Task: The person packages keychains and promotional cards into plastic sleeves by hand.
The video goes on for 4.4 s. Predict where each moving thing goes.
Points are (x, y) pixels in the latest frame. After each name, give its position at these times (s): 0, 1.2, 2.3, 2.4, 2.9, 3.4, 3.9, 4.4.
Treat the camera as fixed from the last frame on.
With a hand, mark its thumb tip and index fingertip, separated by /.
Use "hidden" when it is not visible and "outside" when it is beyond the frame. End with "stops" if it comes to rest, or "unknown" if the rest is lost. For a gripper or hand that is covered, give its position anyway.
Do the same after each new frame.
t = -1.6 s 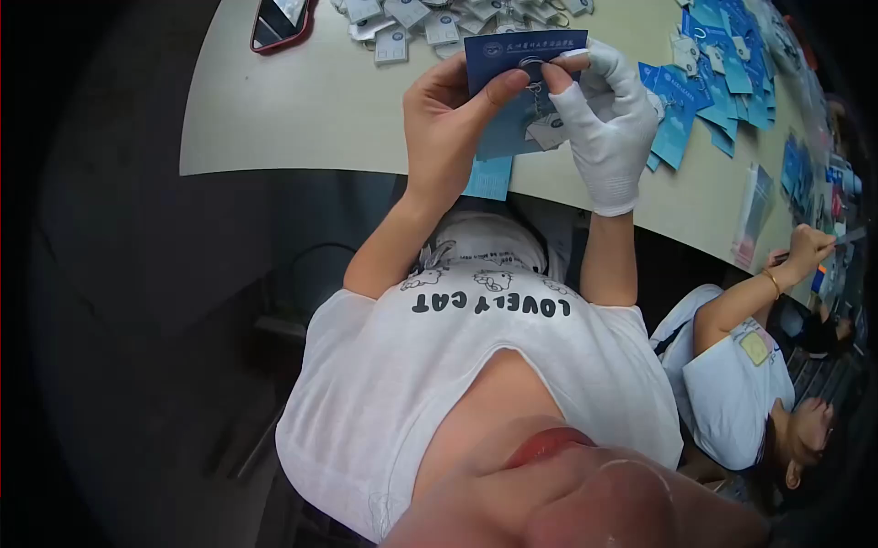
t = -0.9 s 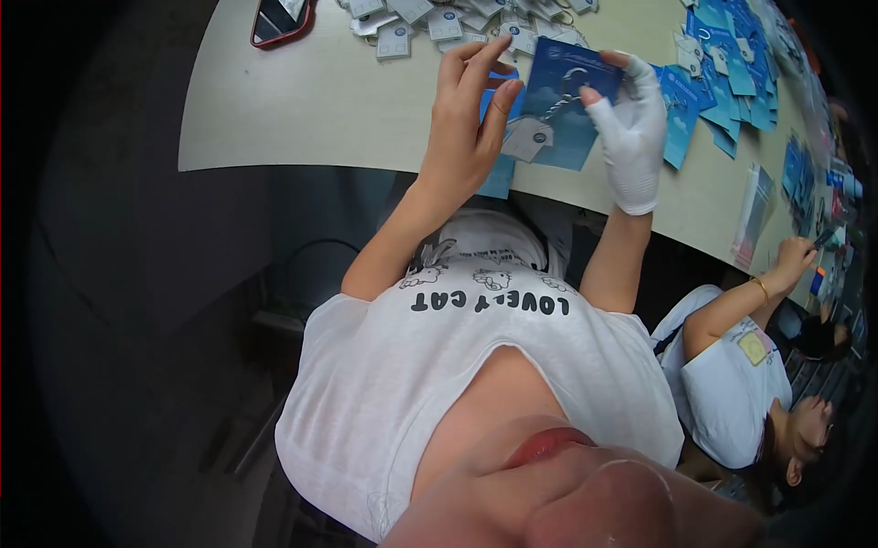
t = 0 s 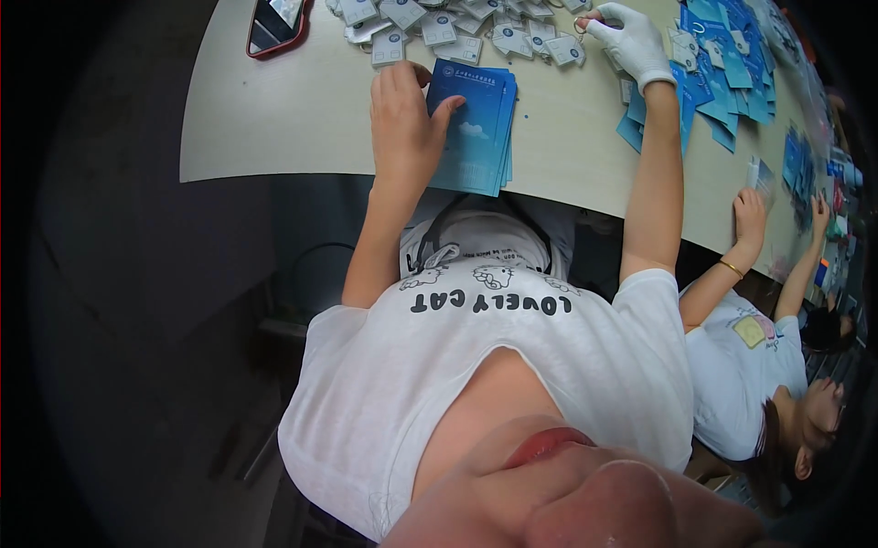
blue promotional card: (465, 126) (530, 104) (539, 112) (602, 106) (678, 96) stops
white shirt-shaped keychain: (565, 49) (524, 139) (525, 156) (554, 133) (586, 97) (612, 69) (633, 48) hidden
blue promotional card: hidden (446, 121) (446, 121) (446, 121) (477, 114) (468, 97) (501, 92) (574, 100)
white shirt-shaped keychain: hidden hidden hidden hidden (564, 37) (588, 60) (584, 64) (559, 130)
left hand: (461, 96)/(424, 75) (519, 105)/(512, 78) (528, 103)/(517, 69) (553, 114)/(512, 56) (473, 91)/(441, 75) (454, 75)/(443, 70) (483, 69)/(474, 65) (569, 100)/(561, 85)
right hand: (586, 25)/(590, 22) (542, 93)/(561, 67) (556, 92)/(571, 46) (621, 91)/(634, 56) (593, 59)/(604, 30) (614, 56)/(611, 44) (599, 94)/(606, 84) (596, 89)/(605, 82)

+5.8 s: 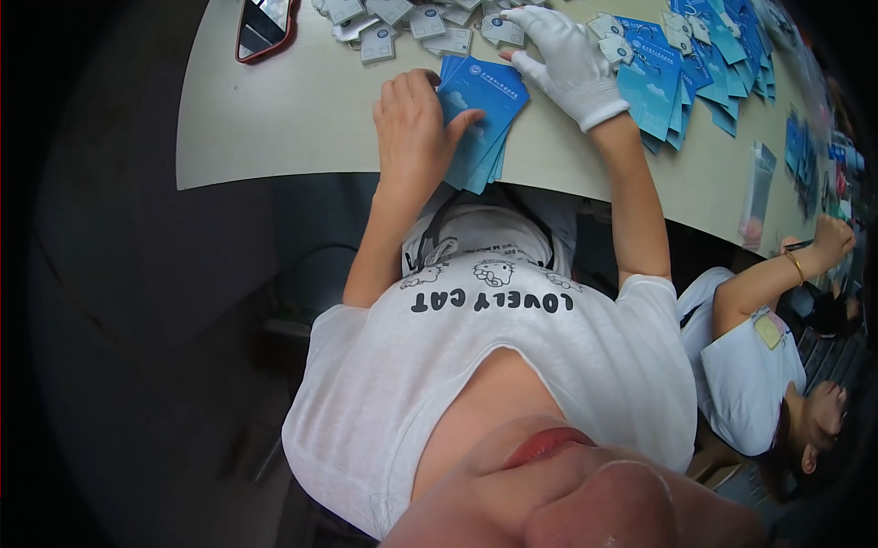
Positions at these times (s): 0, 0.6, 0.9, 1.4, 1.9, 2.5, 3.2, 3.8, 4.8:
blue promotional card: (480, 115) (467, 114) (432, 107) (508, 59) (524, 63) (572, 109) (542, 89) (541, 115) (558, 126)
white shirt-shaped keychain: (502, 29) (570, 75) (560, 58) (540, 94) (529, 120) (590, 136) (538, 127) (536, 152) (524, 183)
left hand: (481, 118)/(436, 84) (462, 107)/(430, 76) (441, 97)/(413, 79) (493, 53)/(491, 43) (519, 54)/(517, 38) (578, 98)/(571, 76) (529, 89)/(534, 79) (535, 104)/(540, 93) (546, 137)/(550, 114)
right hand: (511, 46)/(508, 15) (588, 72)/(601, 48) (551, 56)/(561, 47) (586, 104)/(600, 94) (560, 123)/(573, 100) (612, 102)/(625, 101) (564, 122)/(579, 112) (549, 147)/(561, 137) (553, 151)/(565, 136)

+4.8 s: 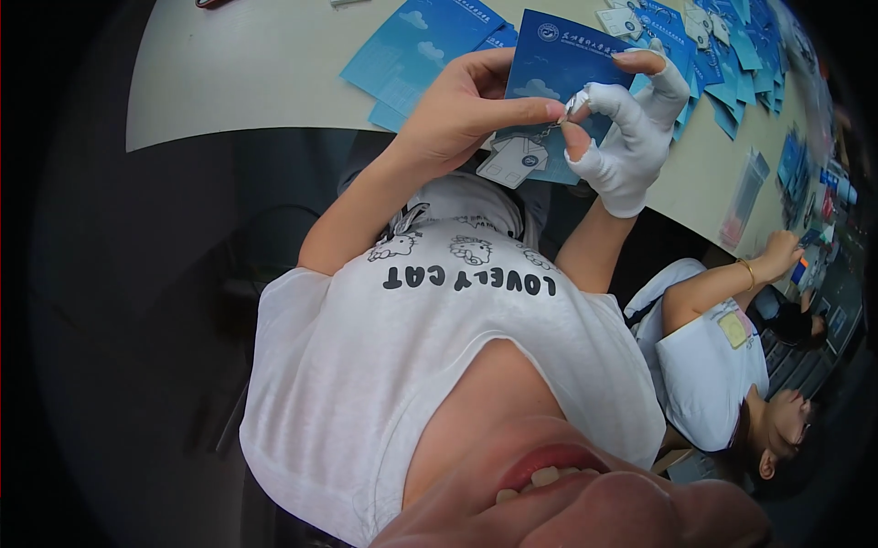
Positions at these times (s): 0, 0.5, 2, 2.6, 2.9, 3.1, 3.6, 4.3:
blue promotional card: (565, 96) (535, 84) (545, 81) (659, 42) hidden hidden hidden hidden
white shirt-shaped keychain: (514, 159) (507, 141) (525, 121) (619, 5) hidden hidden hidden hidden
blue promotional card: hidden hidden hidden (431, 59) (418, 30) (414, 28) outside (488, 18)
white shirt-shaped keychain: hidden hidden hidden hidden hidden hidden outside (485, 61)
left hand: (552, 108)/(559, 79) (544, 88)/(542, 57) (546, 68)/(543, 10) (434, 39)/(395, 4) (425, 6)/outside (392, 3)/outside outside (486, 12)/outside
right hand: (555, 124)/(574, 110) (539, 104)/(558, 93) (571, 72)/(601, 28) (620, 43)/(627, 9) (643, 3)/outside outside outside (513, 6)/outside

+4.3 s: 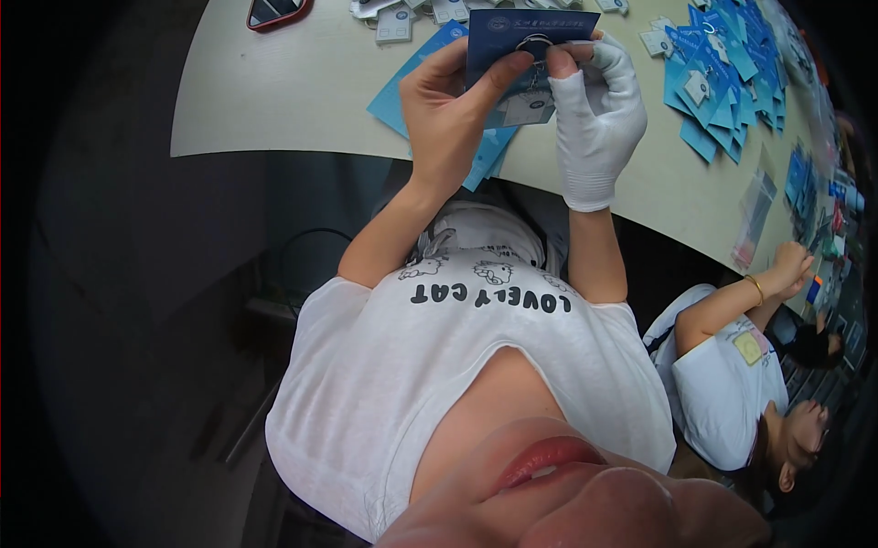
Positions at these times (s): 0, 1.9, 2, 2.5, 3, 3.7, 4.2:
white shirt-shaped keychain: (525, 107) (650, 76) (650, 76) hidden hidden hidden hidden
blue promotional card: hidden (433, 18) (426, 20) (505, 73) (497, 81) (538, 83) (691, 79)
white shirt-shaped keychain: hidden (548, 5) (525, 19) (511, 111) (497, 120) (513, 119) hidden
left hand: (525, 65)/(518, 41) (410, 15)/(409, 11) (413, 16)/(411, 12) (502, 63)/(492, 38) (491, 64)/(479, 29) (503, 61)/(481, 30) (487, 107)/(448, 65)
right hand: (545, 59)/(558, 51) (621, 23)/(626, 8) (608, 33)/(615, 15) (528, 71)/(547, 47) (519, 47)/(576, 6) (572, 59)/(599, 15) (591, 6)/outside

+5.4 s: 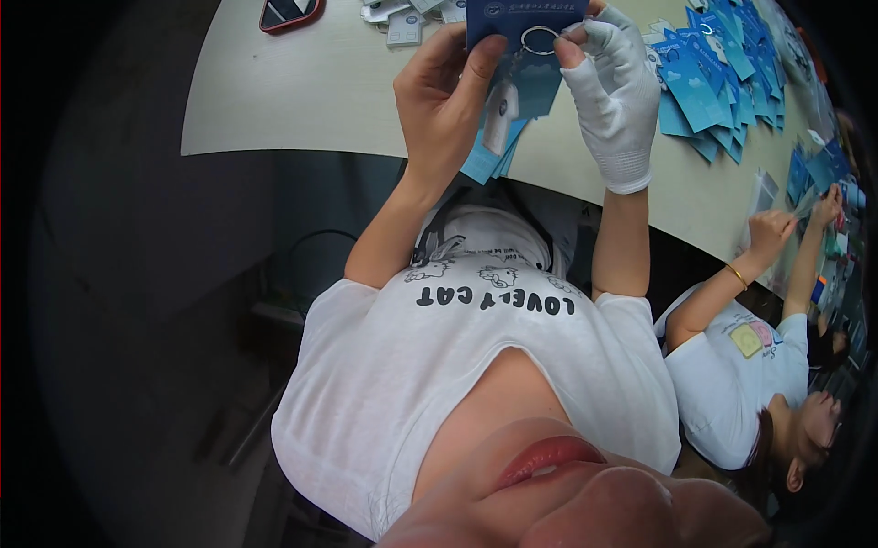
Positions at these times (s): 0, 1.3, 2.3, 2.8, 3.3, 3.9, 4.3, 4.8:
blue promotional card: (521, 58) (692, 83) (692, 83) (692, 83) (692, 83) hidden hidden hidden
white shirt-shaped keychain: (501, 112) hidden (646, 60) (646, 60) (646, 60) hidden hidden hidden
blue promotional card: hidden (462, 125) (521, 78) (542, 87) (526, 101) (680, 79) stops
white shirt-shaped keychain: hidden hidden (509, 111) (526, 117) (524, 142) hidden hidden hidden
blue promotional card: hidden hidden hidden hidden hidden (498, 115) (472, 109) (425, 63)
left hand: (499, 46)/(498, 30) (505, 100)/(472, 69) (513, 56)/(509, 39) (527, 61)/(524, 43) (513, 67)/(497, 38) (500, 106)/(468, 73) (481, 78)/(455, 63) (423, 39)/(418, 34)
right hand: (557, 48)/(567, 37) outside (531, 57)/(533, 32) (559, 52)/(569, 39) (542, 63)/(545, 38) outside outside (572, 11)/outside

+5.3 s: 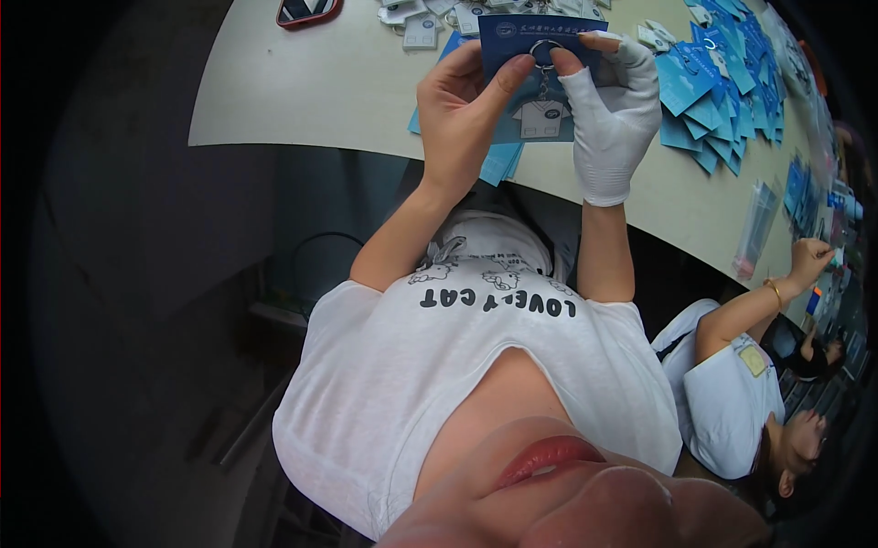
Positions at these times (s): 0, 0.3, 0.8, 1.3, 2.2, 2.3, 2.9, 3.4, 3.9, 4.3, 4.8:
blue promotional card: (538, 79) (543, 78) (611, 95) (666, 62) (666, 62) (666, 62) (666, 62) hidden hidden hidden hidden
white shirt-shaped keychain: (542, 118) (535, 119) (571, 121) (674, 84) hidden hidden hidden hidden hidden hidden hidden
blue promotional card: hidden hidden hidden (472, 86) (501, 45) (509, 53) (544, 61) (619, 93) (683, 92) stops
white shirt-shaped keychain: hidden hidden hidden hidden (508, 85) (509, 90) (533, 101) (582, 120) (641, 105) (679, 97) (679, 97)
blue promotional card: hidden hidden hidden hidden hidden hidden hidden (519, 114) (519, 114) (516, 111) (496, 107)
left hand: (526, 67)/(524, 48) (532, 63)/(530, 45) (539, 85)/(515, 48) (477, 78)/(444, 56) (498, 29)/(490, 12) (508, 39)/(501, 20) (531, 51)/(526, 23) (539, 105)/(510, 58) (525, 136)/(479, 78) (528, 134)/(485, 73) (495, 91)/(462, 72)
right hand: (560, 61)/(590, 41) (569, 61)/(609, 35) (634, 83)/(657, 49) outside (528, 17)/(528, 14) (530, 26)/(529, 20) (569, 38)/(587, 13) (643, 78)/(653, 56) (614, 29)/(626, 7) (558, 36)/(558, 19) (562, 41)/(559, 30)

